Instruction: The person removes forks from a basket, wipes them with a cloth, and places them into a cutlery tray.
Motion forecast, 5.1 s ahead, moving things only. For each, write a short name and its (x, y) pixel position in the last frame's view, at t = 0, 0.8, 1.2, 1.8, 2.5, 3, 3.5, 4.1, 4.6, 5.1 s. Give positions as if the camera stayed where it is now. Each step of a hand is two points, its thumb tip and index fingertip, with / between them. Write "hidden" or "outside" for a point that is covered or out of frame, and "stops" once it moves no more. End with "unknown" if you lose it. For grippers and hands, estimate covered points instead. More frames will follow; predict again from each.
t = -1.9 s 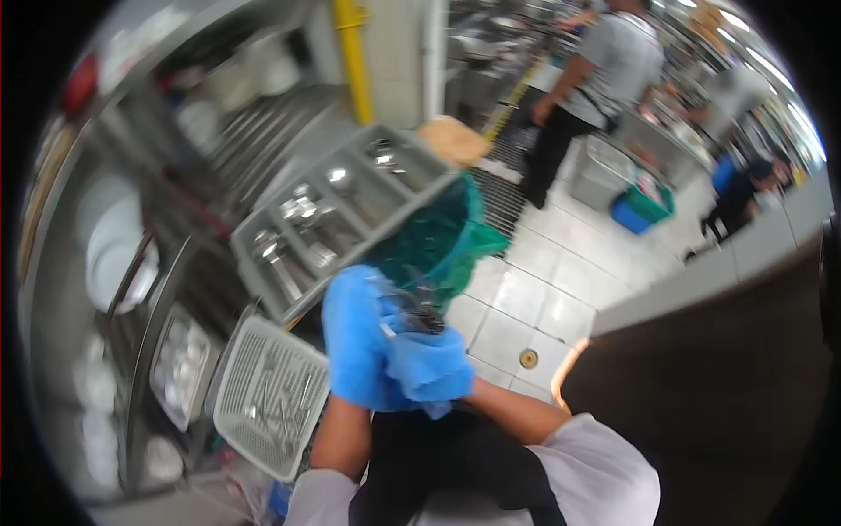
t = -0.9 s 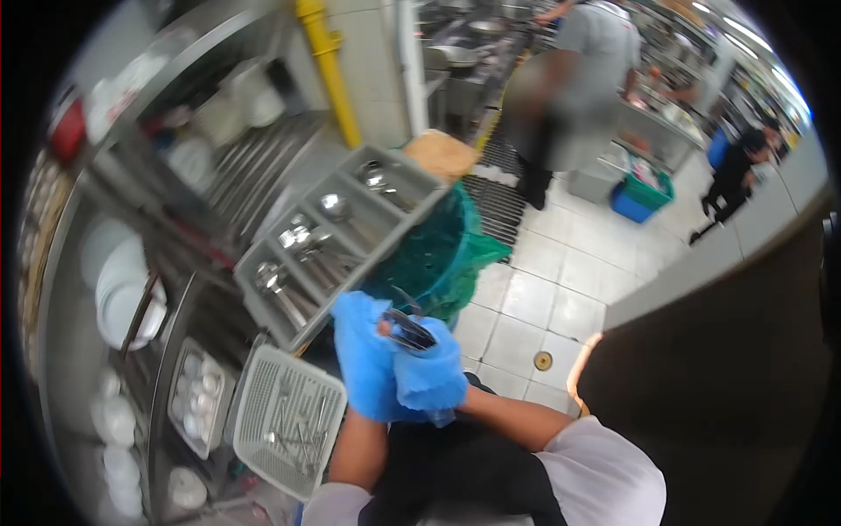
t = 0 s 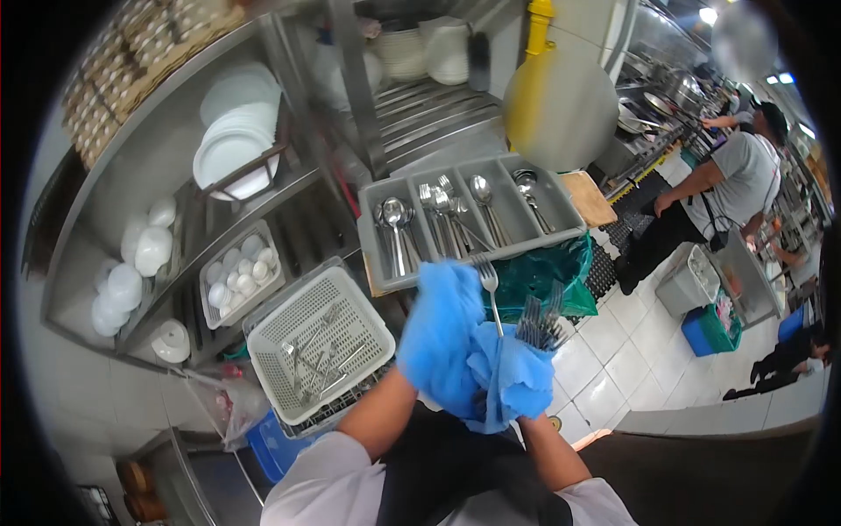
blue cloth: (470, 352) (476, 362) (471, 349) (466, 336) (468, 349) (479, 365) (481, 364) (482, 346) (480, 355) (491, 354)
bunch of metal forks: (539, 329) (504, 335) (546, 338) (504, 344) (521, 335) (531, 345) (521, 346) (512, 351) (519, 331) (525, 318)
left hand: (467, 297)/(468, 297) (490, 285)/(492, 289) (443, 252)/(448, 260) (463, 268)/(476, 276) (482, 287)/(489, 293) (472, 289)/(492, 309) (497, 317)/(497, 314) (489, 288)/(486, 294) (485, 294)/(491, 304) (503, 290)/(501, 293)
right hand: (494, 370)/(495, 348) (489, 367)/(489, 351) (515, 360)/(517, 344) (475, 380)/(475, 359) (492, 359)/(489, 347) (502, 375)/(502, 369) (486, 384)/(487, 372) (490, 377)/(486, 362) (491, 373)/(487, 359) (496, 365)/(496, 345)

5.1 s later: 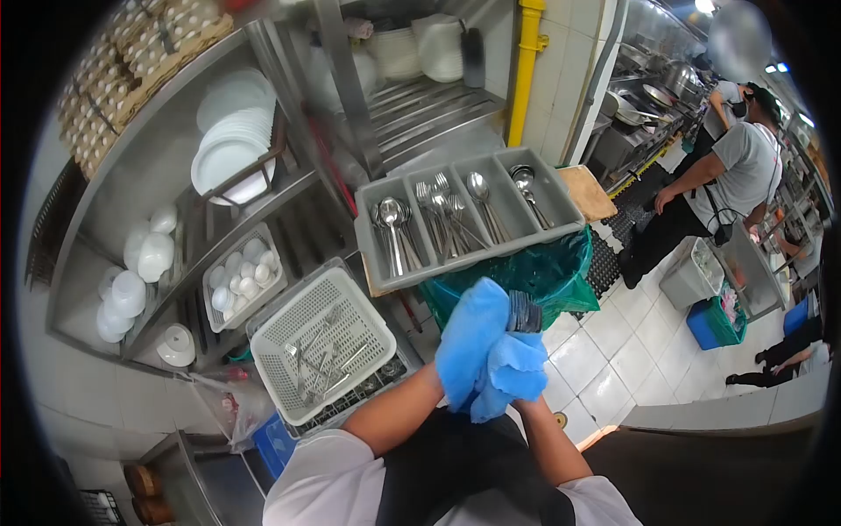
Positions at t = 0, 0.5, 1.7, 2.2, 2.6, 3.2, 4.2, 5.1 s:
blue cloth: (489, 352) (461, 322) (483, 352) (490, 351) (480, 333) (457, 326) (483, 342) (454, 322)
bunch of metal forks: (523, 316) (517, 342) (518, 306) (522, 318) (509, 335) (523, 332) (524, 319) (522, 328)
left hand: (499, 288)/(498, 291) (470, 254)/(474, 260) (497, 288)/(493, 307) (495, 296)/(502, 293) (487, 271)/(485, 278) (442, 243)/(452, 253) (486, 271)/(491, 284) (471, 253)/(478, 266)
right hand: (494, 363)/(494, 343) (489, 357)/(494, 344) (493, 357)/(495, 331) (508, 360)/(507, 341) (490, 359)/(490, 343) (487, 370)/(485, 359) (500, 361)/(499, 348) (499, 365)/(486, 356)

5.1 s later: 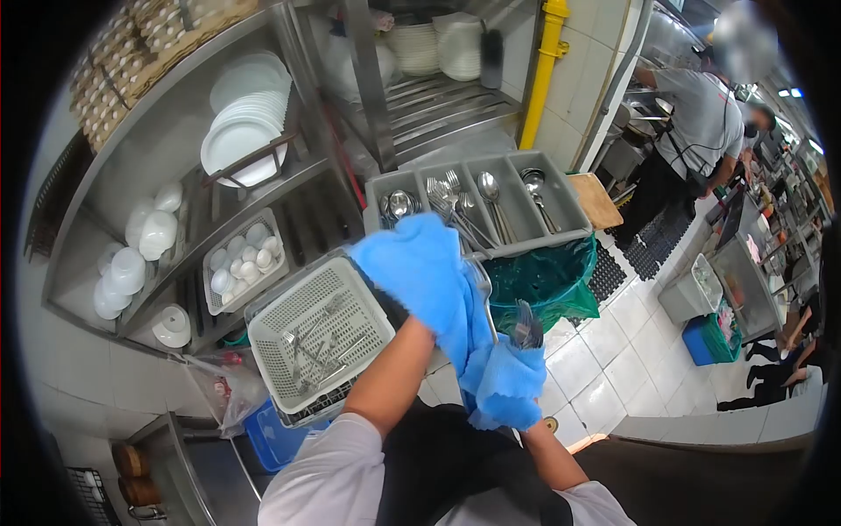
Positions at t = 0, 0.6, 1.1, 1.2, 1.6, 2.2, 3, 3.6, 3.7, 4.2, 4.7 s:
blue cloth: (460, 318) (485, 334) (489, 347) (487, 342) (480, 325) (480, 321) (492, 331) (493, 336) (489, 328) (483, 323) (490, 343)
bunch of metal forks: (526, 329) (530, 307) (525, 305) (528, 307) (513, 312) (527, 310) (528, 300) (511, 317) (507, 322) (520, 319) (529, 304)
metal fork: hidden hidden hidden hidden hidden hidden hidden hidden (494, 324) (494, 317) (480, 264)
left hand: (481, 251)/(488, 264) (498, 269)/(496, 285) (526, 308)/(511, 310) (508, 289)/(502, 296) (490, 260)/(495, 271) (476, 250)/(484, 261) (485, 267)/(488, 282) (496, 268)/(499, 270) (489, 260)/(491, 262) (499, 270)/(493, 274) (504, 291)/(512, 296)
right hand: (501, 364)/(489, 354) (508, 353)/(508, 334) (499, 350)/(500, 331) (500, 350)/(500, 332) (491, 352)/(495, 334) (502, 362)/(497, 348) (506, 350)/(509, 337) (496, 349)/(503, 333) (497, 350)/(508, 330) (494, 353)/(500, 338) (497, 351)/(498, 343)

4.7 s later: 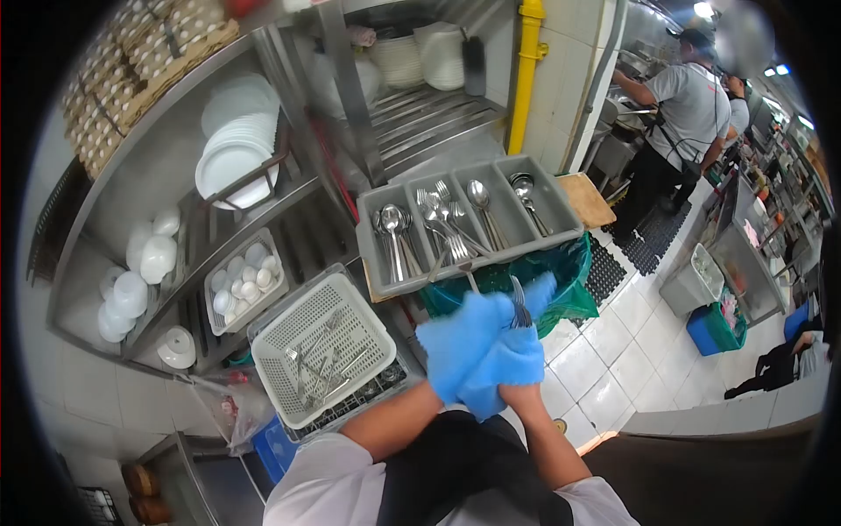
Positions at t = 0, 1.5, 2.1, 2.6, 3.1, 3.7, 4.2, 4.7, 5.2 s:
blue cloth: (484, 350) (464, 333) (478, 333) (487, 335) (496, 336) (491, 338) (485, 332) (490, 362) (506, 346)
metal fork: hidden hidden hidden hidden (500, 331) (494, 325) (453, 234) hidden hidden
left hand: (493, 298)/(502, 302) (459, 269)/(472, 282) (498, 275)/(498, 276) (486, 268)/(490, 273) (499, 269)/(498, 269) (501, 280)/(507, 291) (477, 258)/(498, 276) (508, 306)/(503, 312) (522, 296)/(518, 295)
right hand: (492, 357)/(492, 349) (490, 362)/(493, 346) (497, 350)/(502, 330) (488, 349)/(498, 329) (487, 363)/(502, 333) (493, 359)/(500, 337) (496, 356)/(502, 334) (490, 378)/(497, 352) (500, 380)/(504, 363)

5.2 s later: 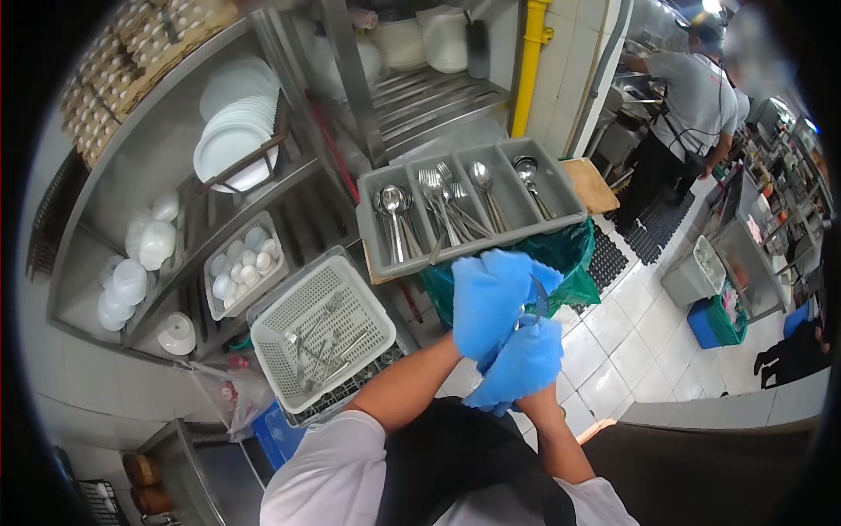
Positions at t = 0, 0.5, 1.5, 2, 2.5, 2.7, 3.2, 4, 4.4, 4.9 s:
blue cloth: (507, 329) (508, 320) (486, 314) (477, 317) (493, 314) (508, 331) (508, 339) (552, 388) (574, 379) (588, 367)
bunch of metal forks: (537, 300) (527, 317) hidden hidden hidden hidden hidden hidden hidden hidden
metal fork: hidden hidden (517, 271) (509, 284) (500, 298) (507, 253) (509, 262) hidden hidden hidden
left hand: (525, 278)/(520, 277) (517, 241)/(520, 251) (520, 266)/(514, 275) (485, 238)/(487, 252) (507, 266)/(509, 263) (526, 275)/(525, 278) (535, 312)/(526, 307) (434, 255)/(433, 252) (441, 246)/(437, 239) (463, 207)/(441, 198)
right hand: (501, 364)/(505, 346) (501, 365)/(510, 346) (496, 331)/(509, 300) (487, 348)/(483, 331) (497, 346)/(498, 332) (498, 353)/(502, 339) (503, 350)/(506, 331) (574, 362)/(559, 364) (595, 350)/(580, 359) (619, 337)/(603, 352)

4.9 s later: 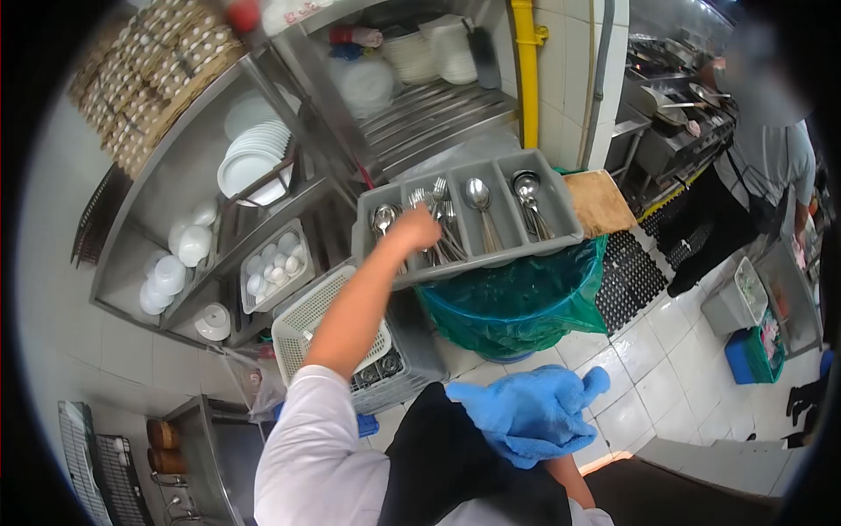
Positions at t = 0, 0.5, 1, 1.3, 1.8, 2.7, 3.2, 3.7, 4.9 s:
blue cloth: (530, 413) (524, 413) (534, 410) (527, 408) (530, 394) (453, 394) (357, 374) (331, 369) (332, 380)
left hand: (436, 230)/(419, 219) (440, 220)/(430, 206) (441, 181)/(428, 172) (439, 158)/(431, 153) (426, 206)/(404, 189) (359, 374)/(359, 369) (310, 356)/(313, 355) (308, 337)/(307, 338) (312, 364)/(317, 364)
right hand: (574, 385)/(552, 399) (577, 372)/(553, 395) (586, 372)/(553, 393) (563, 379)/(535, 388) (555, 371)/(529, 377) (452, 360)/(451, 367) (356, 351)/(368, 358) (329, 347)/(343, 353) (333, 364)/(348, 367)

